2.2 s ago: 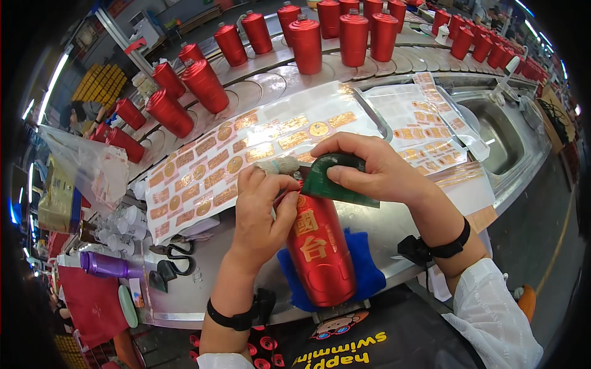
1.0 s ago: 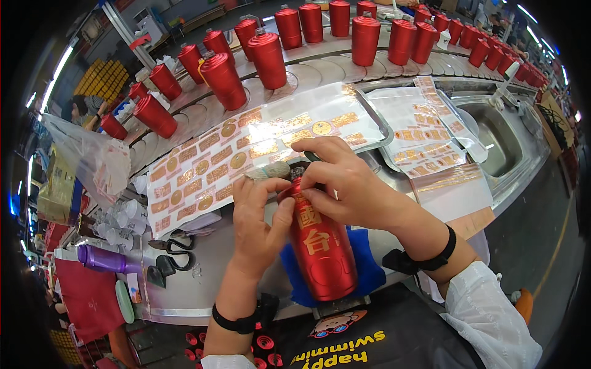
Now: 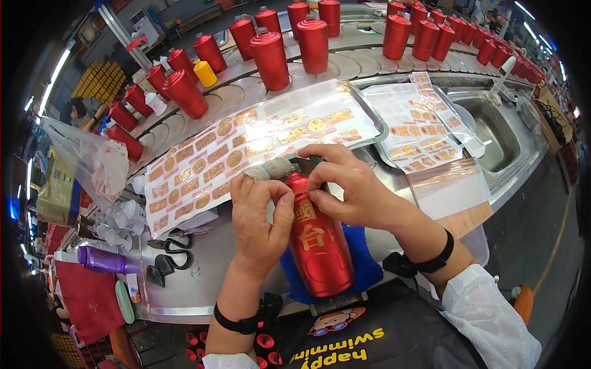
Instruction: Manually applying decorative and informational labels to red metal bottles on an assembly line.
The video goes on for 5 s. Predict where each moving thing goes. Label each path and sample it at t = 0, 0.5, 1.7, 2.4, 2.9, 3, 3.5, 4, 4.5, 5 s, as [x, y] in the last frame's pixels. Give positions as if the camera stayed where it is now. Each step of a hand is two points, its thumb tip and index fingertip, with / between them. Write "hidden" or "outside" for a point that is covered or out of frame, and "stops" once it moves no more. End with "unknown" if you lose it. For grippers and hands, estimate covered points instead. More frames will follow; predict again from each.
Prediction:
green plastic squeegee: [315, 162] [316, 163] [314, 164] [343, 163] [321, 182] [324, 170] [330, 188] [332, 189] [308, 173] [290, 160]
left hand: [289, 195]/[286, 196] [293, 195]/[285, 191] [293, 191]/[288, 191] [296, 230]/[297, 214] [282, 211]/[268, 181] [290, 223]/[267, 190] [306, 235]/[289, 199] [297, 225]/[291, 196] [283, 225]/[269, 200] [295, 252]/[270, 227]
right hand: [316, 196]/[314, 190] [316, 197]/[315, 189] [315, 196]/[315, 190] [350, 175]/[335, 151] [326, 182]/[317, 152] [322, 180]/[315, 154] [329, 181]/[328, 166] [330, 183]/[328, 167] [310, 176]/[302, 155] [291, 164]/[284, 144]

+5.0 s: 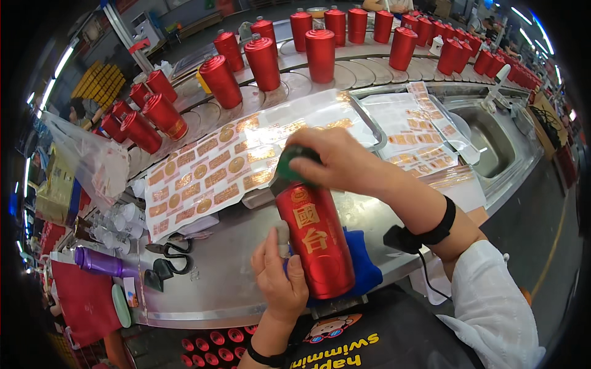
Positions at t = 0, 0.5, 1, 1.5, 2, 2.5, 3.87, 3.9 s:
green plastic squeegee: [294, 166] [294, 175] [308, 161] [329, 173] [294, 236] [397, 217] hidden hidden
left hand: [297, 256]/[273, 232] [299, 254]/[273, 231] [306, 221]/[289, 179] [312, 243]/[297, 208] [335, 290]/[291, 248] [331, 282]/[282, 244] [329, 293]/[281, 249] [329, 293]/[282, 249]
right hand: [295, 170]/[288, 151] [286, 171]/[279, 158] [303, 156]/[299, 143] [324, 175]/[321, 155] [320, 243]/[310, 236] [398, 223]/[388, 205] [360, 122]/[363, 116] [361, 122]/[364, 117]

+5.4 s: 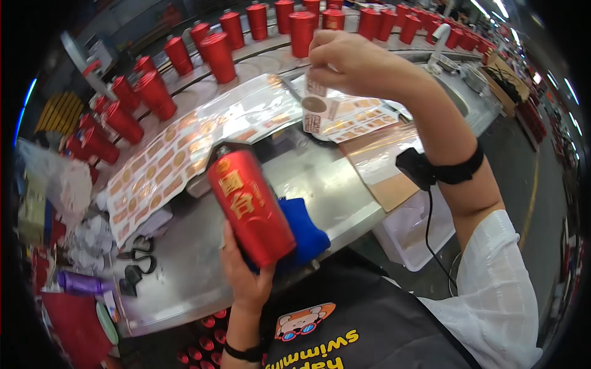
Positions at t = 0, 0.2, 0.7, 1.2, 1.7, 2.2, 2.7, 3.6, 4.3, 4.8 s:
red metal bottle with gold characters: [250, 207] [251, 204] [238, 211] [238, 211] [238, 211] [240, 209] stops
green plastic squeegee: hidden hidden [312, 168] [320, 195] stops
gold band label with round medallion: [315, 104] [270, 141] [234, 235] [266, 232] stops
left hand: [276, 252]/[227, 223] [277, 250]/[226, 220] [216, 260]/[225, 250] [231, 247]/[238, 254] [227, 247]/[234, 253] [257, 249]/[226, 226] [275, 276]/[266, 257] [247, 225]/[226, 204] [257, 228]/[224, 203] [256, 229]/[224, 204]
right hand: [312, 74]/[321, 70] [274, 100]/[288, 85] [258, 190]/[276, 178] [307, 207]/[311, 210] [306, 207]/[312, 209] [308, 208]/[314, 211] [307, 206]/[318, 211] [306, 206]/[312, 208] [306, 206]/[317, 210] [305, 208]/[312, 210]

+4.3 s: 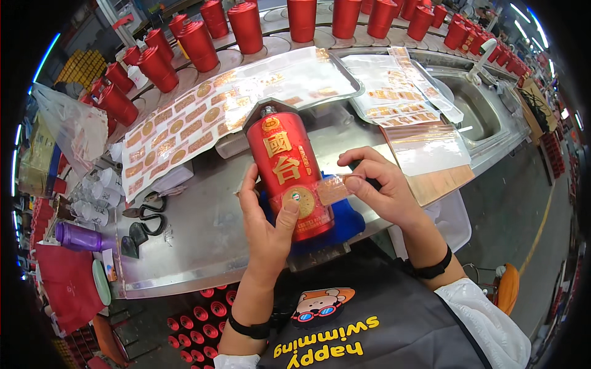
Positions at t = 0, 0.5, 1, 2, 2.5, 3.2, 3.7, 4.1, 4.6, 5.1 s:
green plastic squeegee: [364, 174] [363, 176] [363, 177] [354, 206] [357, 205] [353, 202] hidden hidden hidden hidden
gold band label with round medallion: [298, 201] [297, 203] [298, 203] [298, 200] [297, 201] [300, 199] [311, 196] [310, 195] [316, 196] [324, 192]
left hand: [293, 199]/[257, 167] [292, 200]/[257, 168] [282, 199]/[256, 168] [287, 209]/[257, 167] [282, 214]/[257, 172] [287, 223]/[260, 175] [300, 236]/[265, 188] [293, 213]/[263, 177] [301, 239]/[264, 188] [261, 211]/[252, 176]
right hand: [348, 184]/[357, 191] [347, 186]/[352, 189] [345, 187]/[351, 191] [337, 237]/[320, 213] [336, 231]/[324, 206] [336, 227]/[321, 206] [340, 225]/[324, 201] [339, 224]/[322, 203] [341, 224]/[326, 194] [342, 223]/[330, 191]

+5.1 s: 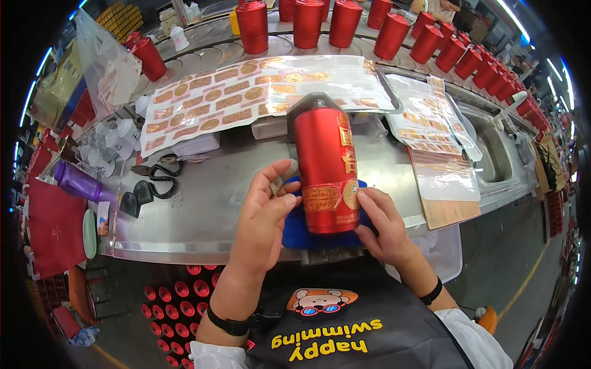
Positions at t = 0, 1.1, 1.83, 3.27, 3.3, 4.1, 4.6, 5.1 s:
gold band label with round medallion: [349, 195] [346, 194] [343, 195] [344, 194] [344, 194] [336, 194] stops
left hand: [291, 197]/[286, 161] [296, 187]/[294, 190] [281, 189]/[283, 191] [281, 195]/[279, 176] [286, 199]/[279, 175] [318, 223]/[327, 218] [311, 217]/[315, 213] [298, 199]/[290, 192]
right hand: [357, 228]/[357, 194] [352, 232]/[353, 196] [343, 230]/[333, 211] [351, 206]/[351, 190] [351, 208]/[351, 192] [351, 221]/[353, 202] [351, 223]/[354, 200] [344, 230]/[349, 192]

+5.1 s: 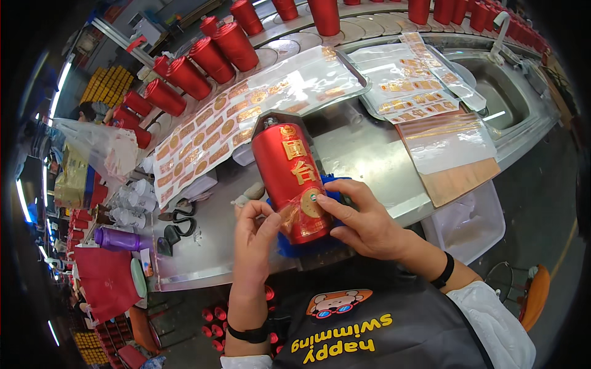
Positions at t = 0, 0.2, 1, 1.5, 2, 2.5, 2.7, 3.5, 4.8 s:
left hand: [275, 216]/[273, 209] [284, 218]/[275, 218] [276, 207]/[269, 212] [271, 204]/[252, 185] [306, 214]/[262, 179] [283, 231]/[266, 194] [280, 227]/[273, 200] [267, 219]/[253, 203] [290, 203]/[269, 177]

